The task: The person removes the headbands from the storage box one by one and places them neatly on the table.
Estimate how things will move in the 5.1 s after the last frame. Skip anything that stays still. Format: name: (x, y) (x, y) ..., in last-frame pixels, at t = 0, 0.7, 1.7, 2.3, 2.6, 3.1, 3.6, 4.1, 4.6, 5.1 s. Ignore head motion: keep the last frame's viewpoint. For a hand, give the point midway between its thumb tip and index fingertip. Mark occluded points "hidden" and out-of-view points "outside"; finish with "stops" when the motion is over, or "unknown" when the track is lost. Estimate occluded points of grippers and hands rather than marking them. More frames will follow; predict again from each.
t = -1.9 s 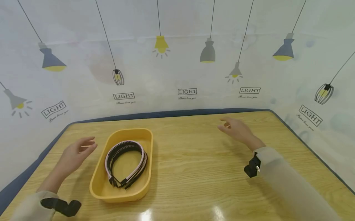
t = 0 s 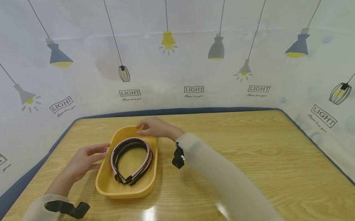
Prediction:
pink toothed headband: (130, 157) (130, 157) (131, 156) (133, 151) (136, 147) (149, 140) (162, 134) (176, 131) (180, 134) (180, 137)
right hand: (139, 130) (132, 136) (136, 137) (137, 132) (139, 128) (151, 121) (164, 116) (176, 114) (180, 118) (179, 121)

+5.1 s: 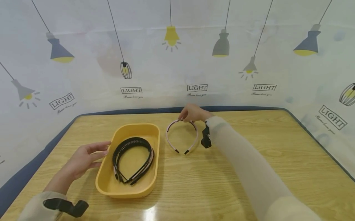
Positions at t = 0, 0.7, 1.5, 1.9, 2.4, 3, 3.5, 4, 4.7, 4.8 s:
right hand: (181, 120) (181, 122) (182, 124) (182, 124) (181, 122) (172, 120) (162, 126) (152, 131) (138, 136) (137, 136)

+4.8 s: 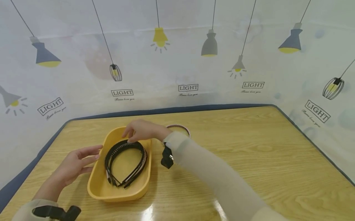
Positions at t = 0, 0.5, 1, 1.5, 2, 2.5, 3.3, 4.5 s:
black toothed headband: (125, 161) (125, 161) (125, 161) (125, 161) (125, 160) (125, 160) (125, 157) (124, 154)

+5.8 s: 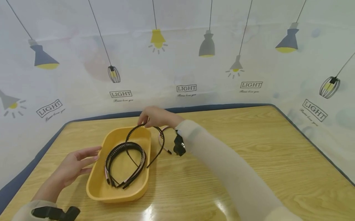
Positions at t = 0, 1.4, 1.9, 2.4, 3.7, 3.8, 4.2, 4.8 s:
black toothed headband: (145, 144) (173, 138) (184, 137) (193, 136) (206, 135) stops
right hand: (144, 125) (172, 122) (183, 121) (191, 121) (202, 120) (203, 120) (202, 122) (202, 123)

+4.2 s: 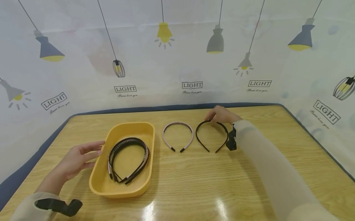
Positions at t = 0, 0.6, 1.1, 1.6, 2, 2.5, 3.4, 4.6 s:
right hand: (207, 121) (207, 122) (208, 122) (206, 120) (201, 117) (187, 116) (165, 120) (138, 130)

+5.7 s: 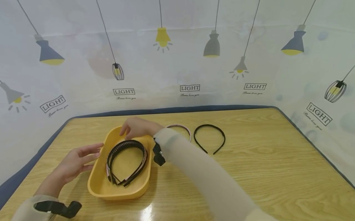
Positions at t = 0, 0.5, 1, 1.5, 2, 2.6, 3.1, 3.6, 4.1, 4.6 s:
black toothed headband: (126, 161) (126, 161) (126, 161) (126, 161) (127, 160) (127, 160) (126, 158) (124, 156) (127, 152) (135, 147)
right hand: (126, 136) (126, 136) (126, 138) (128, 139) (129, 139) (129, 138) (127, 136) (127, 135) (129, 131) (136, 127)

